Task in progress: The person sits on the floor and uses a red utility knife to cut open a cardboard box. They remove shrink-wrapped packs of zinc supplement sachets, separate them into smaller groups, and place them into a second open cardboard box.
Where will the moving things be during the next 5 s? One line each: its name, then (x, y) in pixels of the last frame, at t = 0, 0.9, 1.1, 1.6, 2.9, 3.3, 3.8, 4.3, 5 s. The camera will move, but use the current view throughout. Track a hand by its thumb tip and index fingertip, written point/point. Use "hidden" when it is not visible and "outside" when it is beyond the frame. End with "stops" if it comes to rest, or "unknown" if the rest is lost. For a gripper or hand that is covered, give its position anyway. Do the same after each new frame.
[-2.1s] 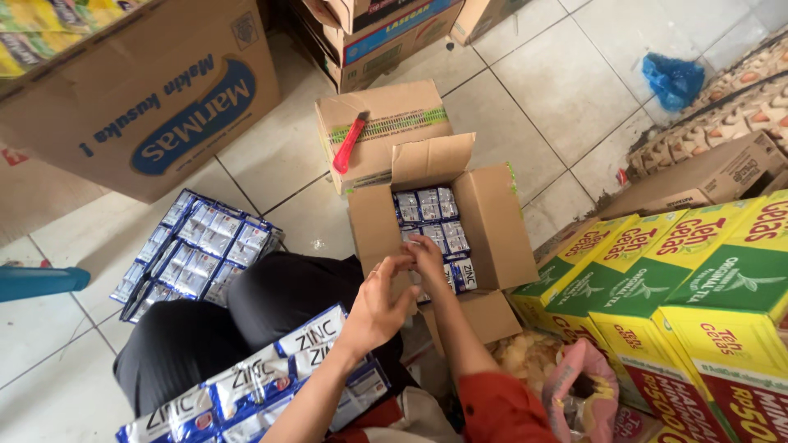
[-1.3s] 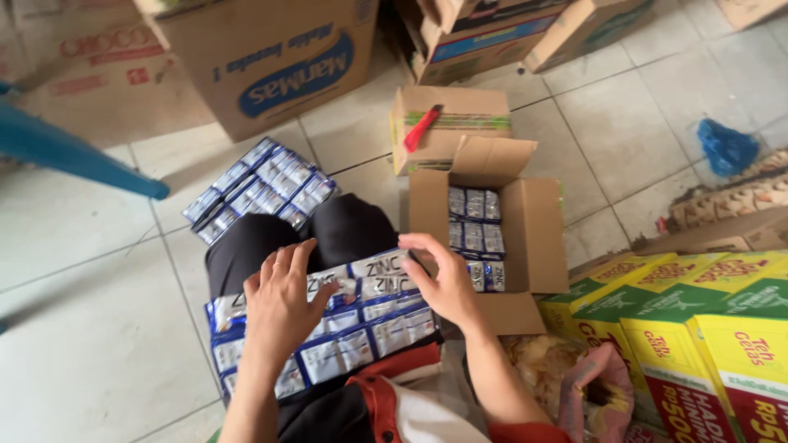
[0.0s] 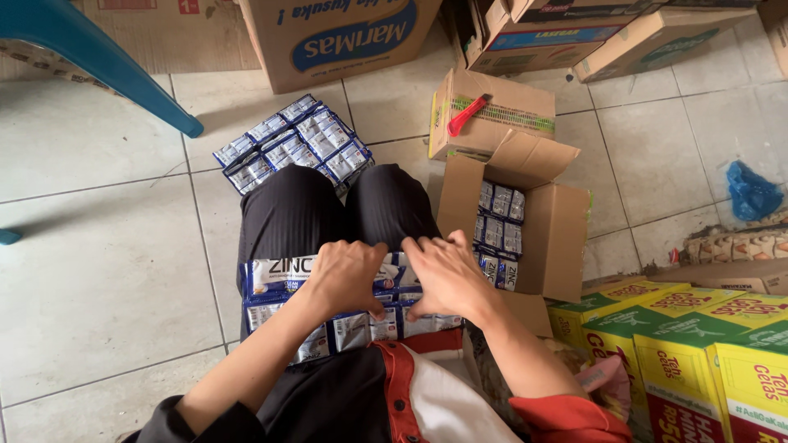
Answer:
blue and silver Zinc sachet sheet: (345, 308) (336, 314) (329, 317) (327, 304) (313, 297) stops
folded strip of Zinc sachets: (433, 302) (431, 313) (430, 312) (426, 304) (447, 265) (466, 267) (488, 261) (476, 263) (463, 267)
left hand: (379, 317)/(368, 269) (383, 320)/(386, 289) (380, 312)/(377, 283) (380, 329)/(391, 239) (440, 277)/(393, 218) (437, 273)/(421, 227) (438, 257)/(444, 250) (440, 255)/(426, 224) (423, 284)/(405, 217)
right hand: (414, 324)/(411, 252) (414, 323)/(424, 300) (424, 318)/(424, 309) (428, 330)/(421, 282) (472, 256)/(465, 232) (501, 280)/(487, 234) (560, 259)/(547, 220) (513, 261)/(515, 243) (482, 289)/(488, 261)

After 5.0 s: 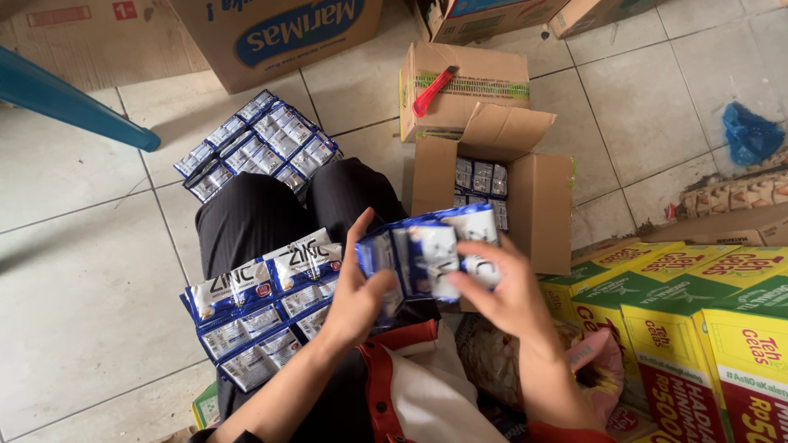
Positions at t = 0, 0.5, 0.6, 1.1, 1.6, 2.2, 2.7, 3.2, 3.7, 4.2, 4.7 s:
folded strip of Zinc sachets: (427, 258) (411, 274) (406, 276) (412, 294) (403, 289) (429, 262) (509, 225) (474, 251) stops
left hand: (392, 279)/(369, 210) (404, 294)/(396, 217) (400, 303)/(395, 223) (409, 321)/(409, 233) (365, 316)/(371, 217) (403, 295)/(391, 213) (385, 263)/(376, 216) (366, 270)/(357, 233) (369, 270)/(360, 237) (367, 275)/(357, 242) (340, 267)/(326, 236)
right hand: (452, 277)/(457, 247) (422, 276)/(431, 226) (429, 273)/(433, 221) (437, 299)/(418, 222) (465, 234)/(425, 213) (469, 241)/(440, 229) (518, 217)/(522, 210) (456, 265)/(457, 240) (450, 238)/(447, 219) (443, 245)/(451, 223) (456, 238)/(474, 230)

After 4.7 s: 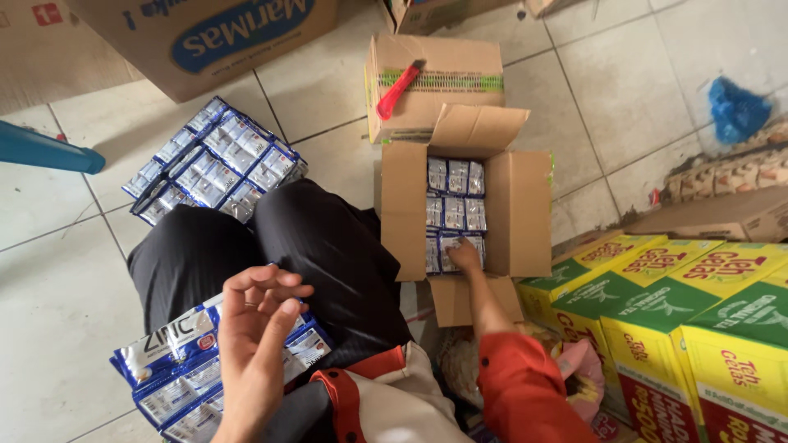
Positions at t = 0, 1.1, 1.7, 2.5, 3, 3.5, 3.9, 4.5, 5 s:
blue and silver Zinc sachet sheet: (207, 375) (221, 371) (233, 398) (270, 438) (273, 442) (233, 349) (225, 385) (279, 388) (280, 412)
folded strip of Zinc sachets: (453, 252) (435, 268) stops
left hand: (293, 306)/(275, 273) (260, 385)/(203, 289) (275, 383)/(237, 352) (294, 431)/(279, 411) outside/(287, 429) (270, 386)/(273, 343) (260, 321)/(224, 284) (287, 375)/(277, 357) (282, 404)/(279, 402)
right hand: (435, 238)/(454, 227) (298, 368)/(219, 279) (271, 371)/(260, 317) (329, 399)/(318, 386) (330, 407)/(337, 401) (306, 350)/(278, 336) (278, 329)/(257, 272) (320, 372)/(312, 343) (339, 379)/(315, 375)

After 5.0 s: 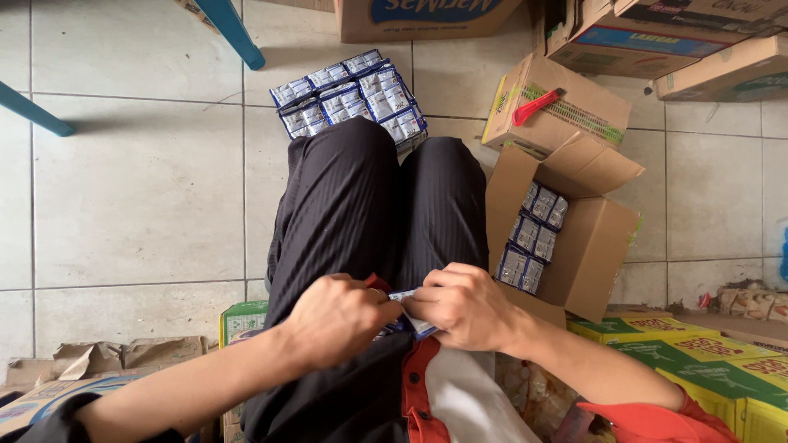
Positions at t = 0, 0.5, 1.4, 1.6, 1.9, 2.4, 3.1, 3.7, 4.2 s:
blue and silver Zinc sachet sheet: (401, 314) (401, 315) (392, 280) (389, 286) (393, 294) (396, 310) (395, 316) (401, 333) (409, 336)
left hand: (374, 319)/(372, 316) (369, 337)/(386, 316) (367, 324)/(380, 288) (369, 340)/(373, 291) (390, 282)/(383, 232) (400, 319)/(368, 278) (377, 312)/(386, 295) (380, 331)/(385, 316) (389, 348)/(397, 329)
right hand: (428, 319)/(411, 307) (435, 332)/(416, 317) (440, 314)/(412, 285) (427, 330)/(417, 295) (398, 285)/(401, 221) (409, 315)/(416, 276) (406, 320)/(413, 299) (424, 325)/(421, 314) (426, 337)/(436, 332)

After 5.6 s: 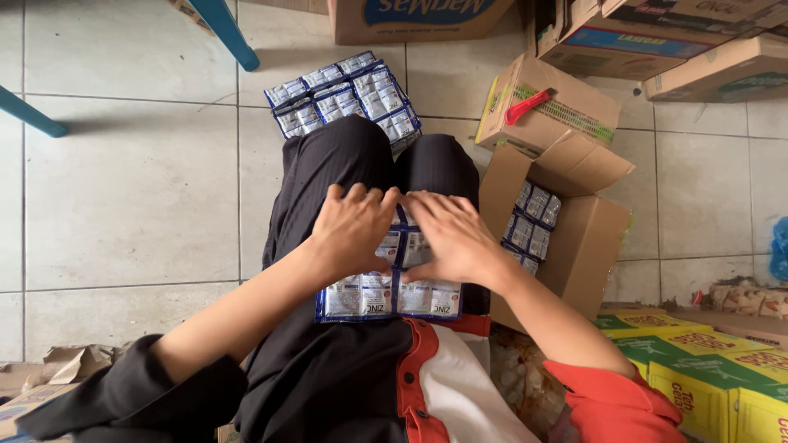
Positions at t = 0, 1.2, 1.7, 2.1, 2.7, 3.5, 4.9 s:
blue and silver Zinc sachet sheet: (393, 267) (397, 300) (402, 266) (398, 258) (398, 271) (397, 268) (392, 275)
left hand: (383, 275)/(389, 190) (384, 292)/(397, 269) (373, 327)/(401, 240) (382, 289)/(398, 217) (400, 245)/(401, 222) (395, 237)/(400, 227) (381, 277)/(374, 236)
right hand: (403, 279)/(405, 191) (419, 290)/(415, 275) (420, 282)/(428, 261) (394, 302)/(411, 213) (427, 253)/(428, 234) (443, 250)/(452, 242) (409, 282)/(408, 204)

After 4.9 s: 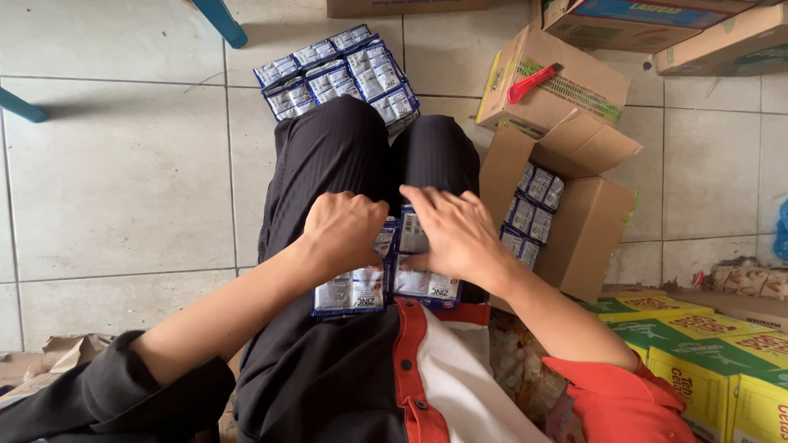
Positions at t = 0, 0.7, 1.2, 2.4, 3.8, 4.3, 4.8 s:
blue and silver Zinc sachet sheet: (389, 262) (388, 292) (404, 192) (401, 272) (397, 282) (391, 286) (352, 287)
left hand: (377, 264)/(370, 223) (384, 289)/(395, 260) (388, 231)/(404, 207) (399, 260)/(397, 240) (385, 293)/(384, 256) (379, 295)/(383, 265) (360, 284)/(366, 246)
right hand: (406, 270)/(405, 190) (420, 288)/(422, 278) (437, 225)/(431, 213) (413, 268)/(425, 244) (418, 297)/(413, 252) (413, 293)/(421, 278) (444, 279)/(445, 255)

